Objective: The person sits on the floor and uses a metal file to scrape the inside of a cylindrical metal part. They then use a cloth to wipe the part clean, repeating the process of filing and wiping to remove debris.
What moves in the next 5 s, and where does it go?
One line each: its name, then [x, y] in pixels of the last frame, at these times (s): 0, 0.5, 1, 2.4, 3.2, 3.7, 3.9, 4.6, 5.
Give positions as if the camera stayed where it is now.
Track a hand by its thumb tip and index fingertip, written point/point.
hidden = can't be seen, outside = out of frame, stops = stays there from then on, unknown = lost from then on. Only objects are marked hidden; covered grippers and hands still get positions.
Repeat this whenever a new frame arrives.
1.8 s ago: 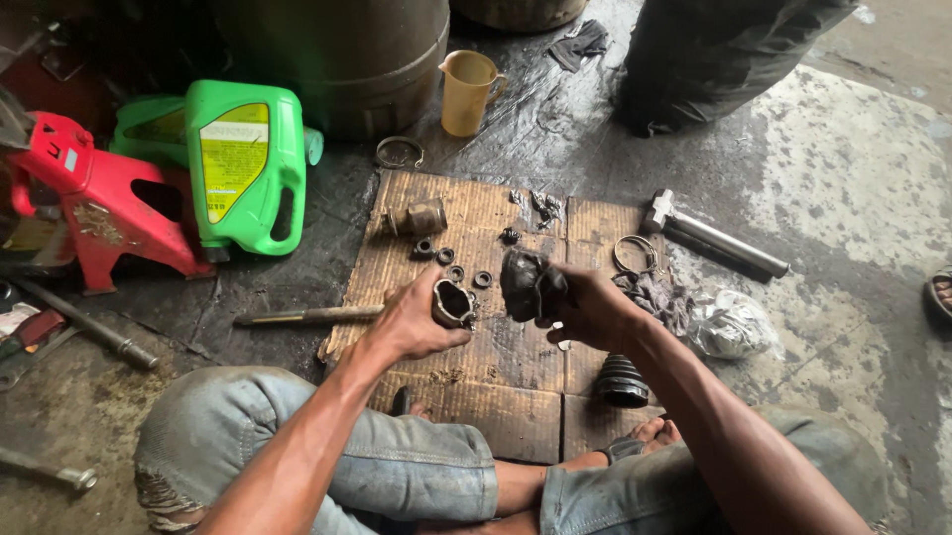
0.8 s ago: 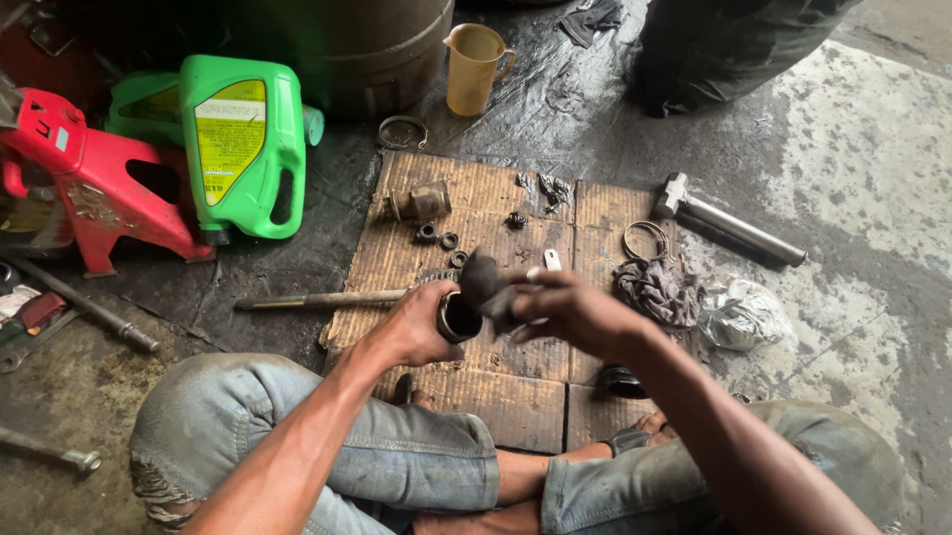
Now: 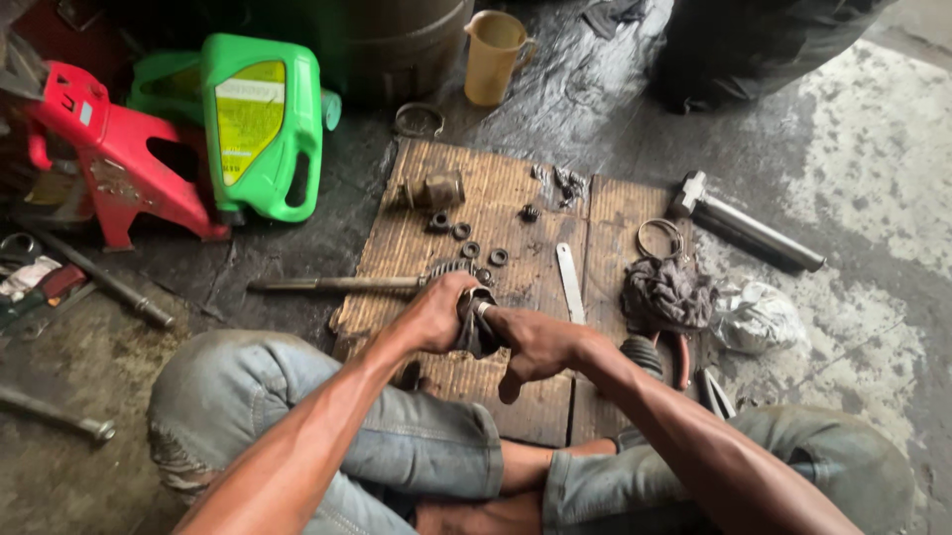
cylindrical metal CV joint housing with splined shaft: [470, 308] [469, 314] [472, 311] [463, 298] [473, 300] [482, 302] [481, 303] [459, 288] [474, 301]
dark greasy wiping rag: [478, 328] [477, 334] [478, 333] [556, 265] [489, 308] [498, 323] [497, 322] [560, 267] [514, 276]
left hand: [452, 314]/[473, 296] [446, 322]/[471, 291] [459, 320]/[476, 289] [496, 328]/[465, 274] [472, 308]/[469, 281] [480, 323]/[476, 273] [473, 323]/[475, 276] [459, 322]/[452, 283] [469, 336]/[472, 303]
right hand: [504, 399]/[491, 346] [503, 386]/[495, 342] [505, 390]/[493, 346] [583, 264]/[577, 268] [474, 377]/[488, 323] [485, 363]/[482, 329] [491, 360]/[482, 319] [584, 268]/[556, 265] [515, 272]/[498, 264]

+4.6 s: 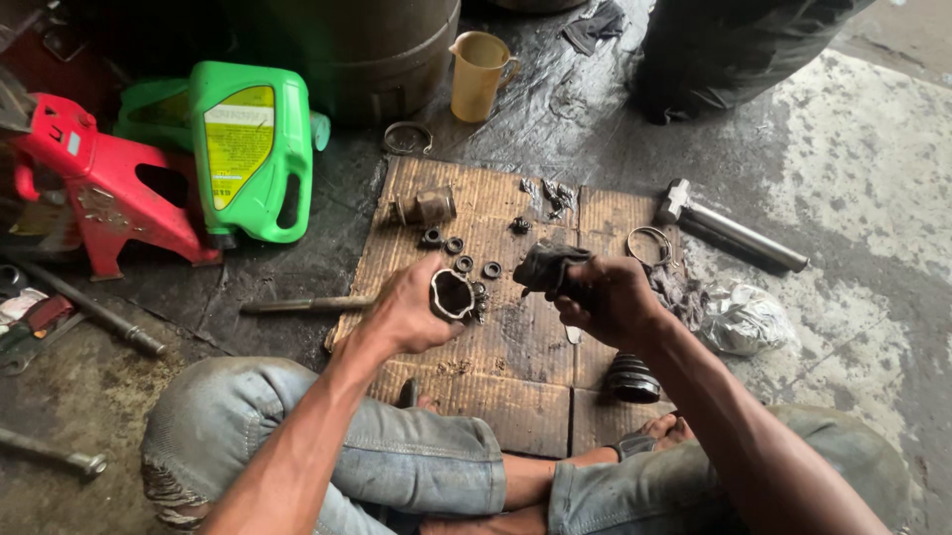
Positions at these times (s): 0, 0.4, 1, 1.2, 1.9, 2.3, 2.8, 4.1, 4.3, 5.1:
cylindrical metal CV joint housing with splined shaft: [451, 294] [466, 307] [465, 300] [465, 303] [468, 306] [468, 307] [465, 305] [454, 293] [454, 298] [461, 302]
dark greasy wiping rag: [550, 270] [504, 280] [526, 281] [486, 297] [507, 284] [521, 277] [527, 262] [538, 281] [497, 287] [488, 310]
left hand: [451, 328]/[444, 289] [462, 342]/[464, 309] [448, 329]/[445, 285] [449, 329]/[451, 299] [440, 319]/[451, 290] [446, 335]/[451, 294] [459, 332]/[456, 301] [468, 317]/[458, 278] [466, 318]/[460, 288] [485, 326]/[470, 296]
right hand: [574, 270]/[546, 268] [505, 277]/[488, 269] [504, 287]/[497, 279] [487, 301]/[482, 295] [494, 288]/[485, 281] [515, 314]/[505, 315] [510, 288]/[503, 265] [551, 276]/[541, 263] [554, 282]/[540, 266] [512, 341]/[491, 304]

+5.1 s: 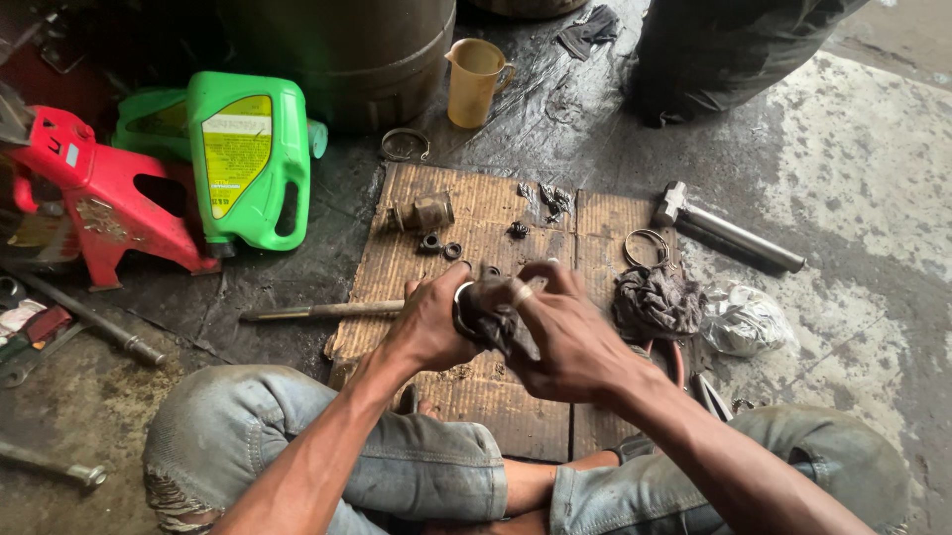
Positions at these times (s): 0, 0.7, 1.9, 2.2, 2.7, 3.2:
cylindrical metal CV joint housing with splined shaft: [464, 309] [470, 310] [482, 322] [491, 331] [488, 323] [500, 222]
dark greasy wiping rag: [492, 317] [485, 322] [497, 318] [500, 331] [500, 346] [546, 359]
left hand: [489, 333]/[473, 303] [495, 330]/[481, 300] [492, 348]/[496, 305] [496, 351]/[500, 315] [488, 322]/[491, 299] [535, 324]/[579, 263]
right hand: [516, 348]/[495, 311] [488, 316]/[486, 287] [554, 356]/[504, 340] [537, 364]/[514, 351] [500, 389]/[501, 363] [611, 370]/[539, 342]

